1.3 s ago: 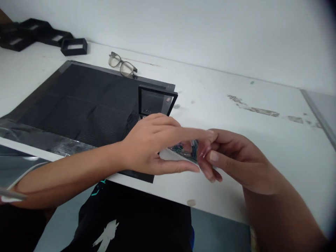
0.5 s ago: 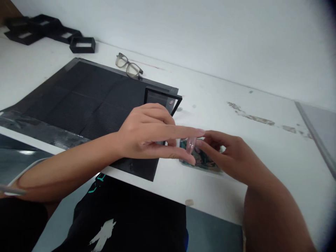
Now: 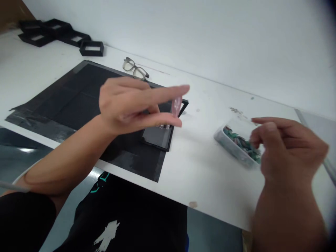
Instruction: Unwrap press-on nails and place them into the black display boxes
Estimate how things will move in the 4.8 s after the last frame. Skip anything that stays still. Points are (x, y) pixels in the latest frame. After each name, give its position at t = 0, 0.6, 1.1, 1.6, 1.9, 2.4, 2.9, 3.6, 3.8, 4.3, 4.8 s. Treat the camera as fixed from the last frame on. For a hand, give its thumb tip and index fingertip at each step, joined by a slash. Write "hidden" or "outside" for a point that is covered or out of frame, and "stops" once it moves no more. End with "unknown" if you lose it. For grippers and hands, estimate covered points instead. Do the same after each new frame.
clear plastic tub of press-on nails: (239, 146) (239, 146) (239, 146) (239, 146) (239, 146) (239, 146) (239, 146) (195, 158) stops
pink press-on nail: (176, 107) (185, 137) (168, 127) (169, 125) (168, 125) hidden hidden (169, 125) stops
left hand: (180, 128)/(197, 98) (179, 143)/(188, 118) (168, 86)/(163, 104) (173, 92)/(167, 107) (170, 90)/(166, 105) (172, 106)/(170, 116) (178, 139)/(178, 137) (188, 185)/(179, 164) (190, 180)/(183, 161) (190, 173)/(183, 159) (190, 152)/(194, 147)
right hand: (263, 122)/(250, 120) (187, 132)/(183, 136) (166, 126)/(171, 131) (167, 124)/(174, 128) (167, 123)/(174, 129) unknown

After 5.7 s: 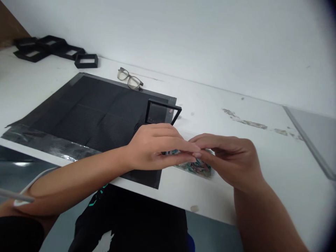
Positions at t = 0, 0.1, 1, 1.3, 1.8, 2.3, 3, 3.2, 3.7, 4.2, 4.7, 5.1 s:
clear plastic tub of press-on nails: (192, 163) (191, 164) (191, 158) (191, 158) (191, 158) (191, 158) (191, 158) (191, 158) (191, 158) (195, 159) (190, 155) (194, 157)
pink press-on nail: hidden hidden (170, 159) (142, 138) (141, 139) (149, 139) (148, 140) (148, 139) (148, 139) hidden hidden hidden
left hand: (198, 163)/(200, 153) (198, 163)/(199, 154) (162, 162)/(164, 164) (138, 145)/(141, 145) (140, 145)/(146, 132) (146, 141)/(143, 139) (144, 142)/(142, 143) (146, 147)/(147, 146) (146, 145)/(149, 140) (173, 158)/(154, 158) (184, 161)/(166, 163) (187, 167)/(167, 167)
right hand: (194, 154)/(192, 149) (195, 155)/(193, 152) (199, 135)/(198, 139) (196, 137)/(196, 140) (197, 137)/(197, 139) (199, 135)/(199, 139) (196, 136)/(199, 143) (197, 137)/(198, 143) (199, 137)/(199, 142) (204, 134)/(203, 136) (187, 150)/(181, 152) (194, 145)/(192, 148)

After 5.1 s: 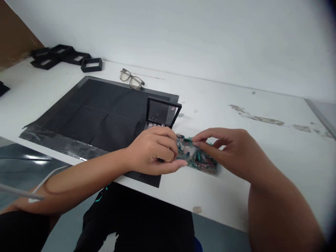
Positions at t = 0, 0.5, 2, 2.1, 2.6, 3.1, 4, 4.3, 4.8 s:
pink press-on nail: hidden hidden hidden hidden (197, 155) (183, 164) hidden hidden hidden
left hand: (186, 165)/(166, 165) (186, 162)/(166, 163) (186, 164)/(168, 165) (186, 164)/(168, 165) (188, 165)/(183, 154) (179, 162)/(178, 155) (160, 143)/(150, 141) (160, 140)/(151, 137) (157, 139)/(147, 140)
right hand: (195, 142)/(193, 145) (197, 139)/(201, 141) (189, 149)/(190, 152) (190, 149)/(191, 152) (197, 158)/(199, 161) (187, 164)/(187, 167) (192, 142)/(192, 147) (194, 141)/(192, 144) (192, 141)/(189, 143)

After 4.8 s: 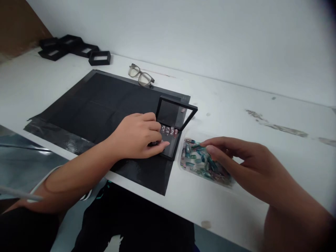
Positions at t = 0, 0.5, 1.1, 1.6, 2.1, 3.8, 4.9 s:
clear plastic tub of press-on nails: (207, 162) (207, 162) (207, 162) (207, 162) (207, 162) (202, 166) (202, 168)
left hand: (167, 142)/(155, 142) (160, 143)/(162, 141) (162, 141)/(159, 136) (155, 142)/(153, 137) (156, 139)/(154, 135) (185, 190)/(177, 171) (181, 194)/(178, 177)
right hand: (206, 149)/(201, 149) (205, 150)/(203, 146) (209, 145)/(206, 146) (219, 138)/(216, 141) (227, 137)/(223, 141) (208, 180)/(213, 190) (202, 178)/(207, 185)

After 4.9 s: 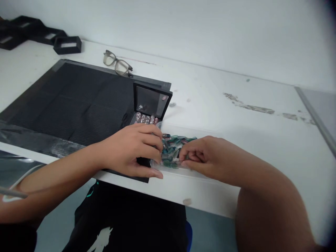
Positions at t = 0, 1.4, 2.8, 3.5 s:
clear plastic tub of press-on nails: (180, 152) (180, 152) (171, 153) (209, 131)
glittery pink press-on nail: hidden (204, 136) (152, 138) (152, 127)
left hand: (161, 179)/(158, 164) (160, 180)/(157, 162) (147, 136)/(149, 135) (146, 132)/(135, 134)
right hand: (182, 162)/(187, 168) (199, 136)/(195, 146) (172, 147)/(170, 149) (211, 109)/(210, 114)

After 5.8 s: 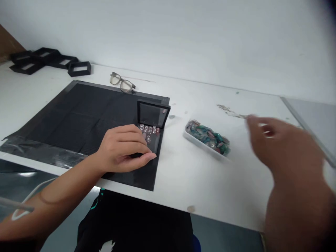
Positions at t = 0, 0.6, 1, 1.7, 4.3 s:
clear plastic tub of press-on nails: (207, 139) (203, 158) (205, 159) (210, 161) (210, 161)
small pink press-on nail: hidden hidden hidden (220, 146) (158, 140)
left hand: (157, 154)/(148, 155) (222, 172)/(196, 159) (217, 174)/(202, 157) (213, 151)/(220, 147) unknown
right hand: (237, 125)/(242, 127) (216, 143)/(213, 141) (217, 143)/(213, 139) (218, 144)/(214, 139) (159, 145)/(159, 138)

